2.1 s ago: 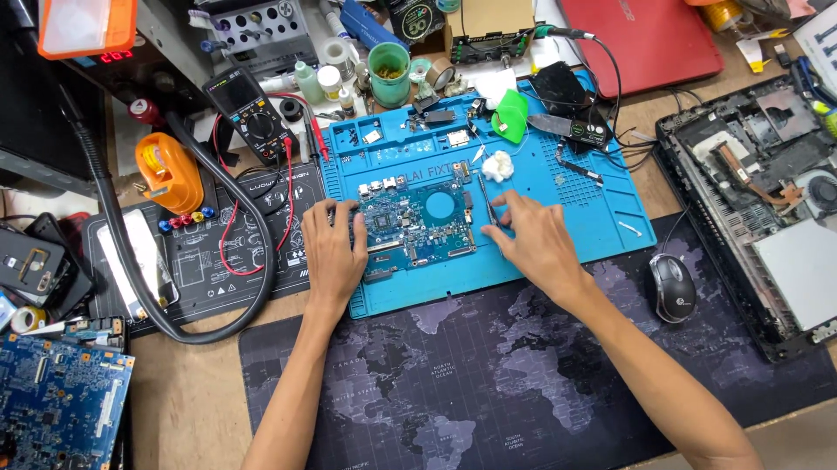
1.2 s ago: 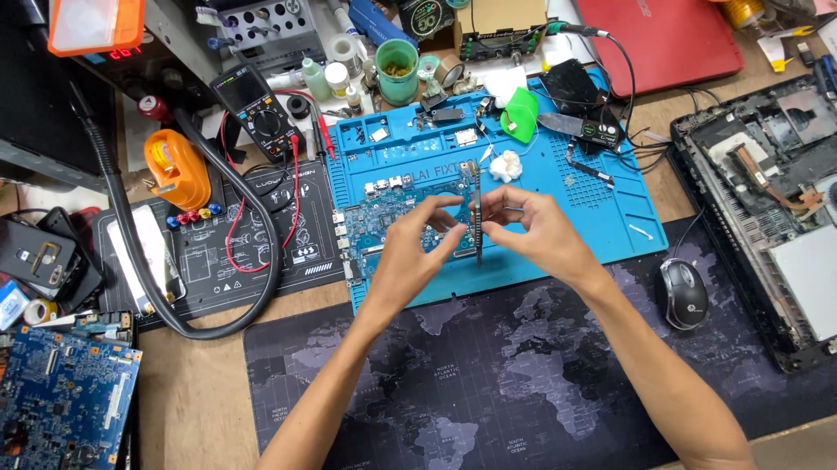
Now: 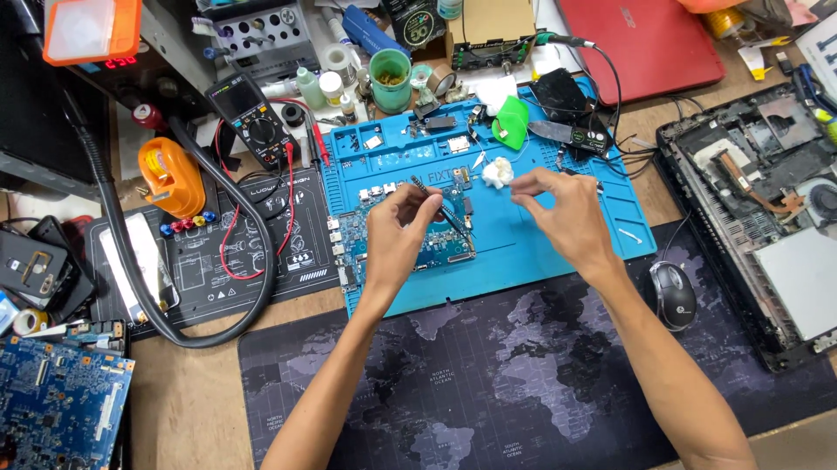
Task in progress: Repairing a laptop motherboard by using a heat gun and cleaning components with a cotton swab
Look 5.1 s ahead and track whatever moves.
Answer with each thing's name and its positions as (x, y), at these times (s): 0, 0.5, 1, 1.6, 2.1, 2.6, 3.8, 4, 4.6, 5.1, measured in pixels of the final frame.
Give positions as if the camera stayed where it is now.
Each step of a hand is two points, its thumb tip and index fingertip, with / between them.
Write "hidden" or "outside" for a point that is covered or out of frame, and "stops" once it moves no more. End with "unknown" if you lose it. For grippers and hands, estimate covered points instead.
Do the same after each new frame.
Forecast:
metal tweezers: (442, 209) (406, 199) (350, 173) (329, 80) (285, 34) (277, 28) stops
white cotton wad: (497, 172) (497, 172) (497, 172) (497, 172) (497, 172) hidden (497, 176) (490, 173) (415, 219) (416, 227)
left hand: (438, 200)/(444, 200) (394, 191)/(398, 187) (328, 173)/(342, 169) (285, 161)/(316, 161) (285, 163)/(317, 160) (282, 161)/(314, 160) (343, 180)/(353, 180) (349, 188)/(357, 187) (356, 197)/(360, 195) (356, 197)/(358, 196)
right hand: (517, 197)/(511, 187) (466, 221)/(450, 192) (344, 184)/(338, 161) (324, 85)/(325, 72) (288, 42)/(280, 29) (285, 36)/outside (491, 183)/(486, 176) (488, 177)/(483, 175) (419, 224)/(418, 227) (420, 229)/(420, 233)

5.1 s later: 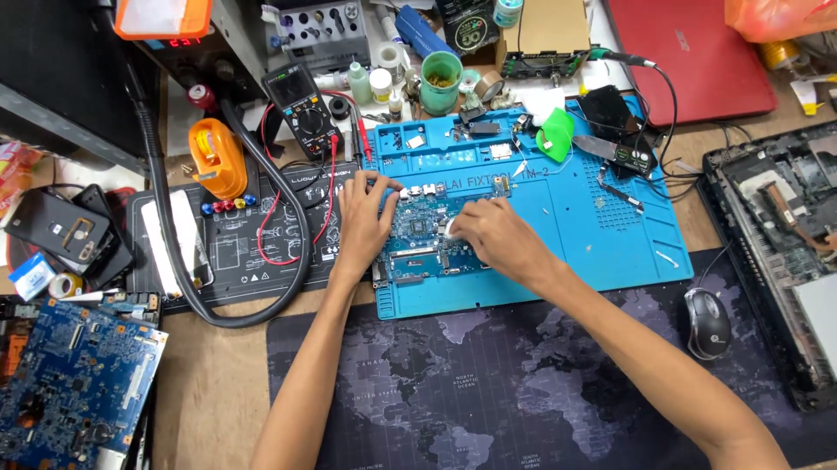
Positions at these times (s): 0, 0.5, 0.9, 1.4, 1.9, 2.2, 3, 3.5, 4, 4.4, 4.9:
white cotton wad: (451, 228) (449, 236) (458, 215) (451, 220) (455, 212) (450, 216) (491, 197) (490, 207) (515, 185) (536, 208) (455, 216)
right hand: (457, 231)/(456, 235) (458, 239)/(455, 244) (459, 216)/(466, 220) (452, 223)/(456, 225) (456, 218)/(458, 218) (453, 223)/(454, 224) (489, 199)/(489, 202) (489, 210)/(490, 213) (514, 186)/(513, 188) (539, 203)/(536, 203) (455, 214)/(455, 214)

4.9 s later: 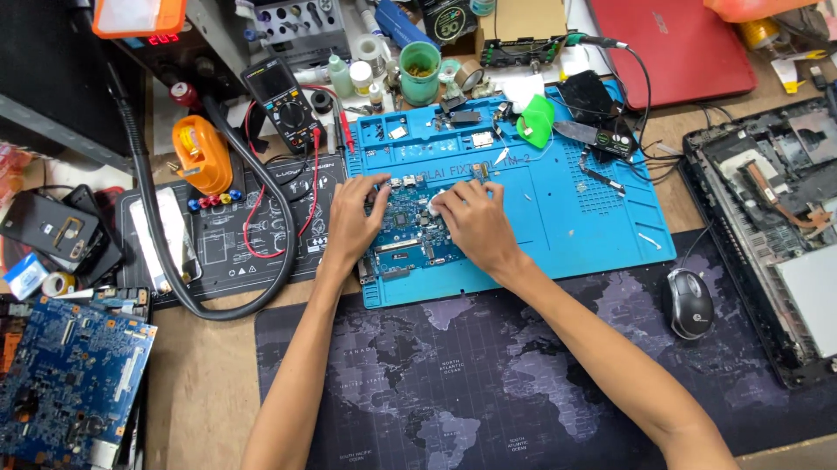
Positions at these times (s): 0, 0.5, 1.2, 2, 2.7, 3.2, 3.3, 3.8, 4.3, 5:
white cotton wad: (435, 204) (508, 169) (468, 195) (428, 175) (423, 193) (436, 182) (439, 180) (453, 168) hidden hidden
left hand: (390, 187)/(393, 178) (382, 174)/(386, 163) (402, 283)/(418, 276) (413, 283)/(416, 273) stops
right hand: (437, 203)/(438, 203) (508, 171)/(507, 168) (476, 197)/(470, 197) (429, 180)/(430, 177) (427, 195)/(431, 194) (417, 198)/(418, 197) (418, 198)/(417, 195) (460, 161)/(462, 161) (422, 192)/(428, 194) (421, 200)/(420, 189)

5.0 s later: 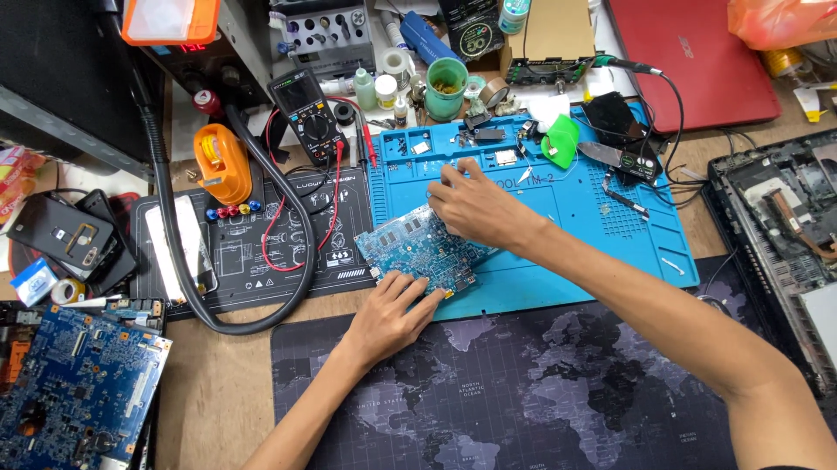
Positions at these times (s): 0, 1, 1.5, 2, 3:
white cotton wad: hidden (485, 190) (531, 208) (514, 207) (493, 231)
left hand: (436, 300)/(441, 292) (427, 299)/(440, 287) (392, 203)/(398, 195) (404, 191)/(409, 185) (405, 191)/(412, 189)
right hand: (446, 216)/(445, 205) (493, 188)/(494, 189) (542, 217)/(546, 213) (522, 213)/(521, 208) (513, 245)/(507, 242)

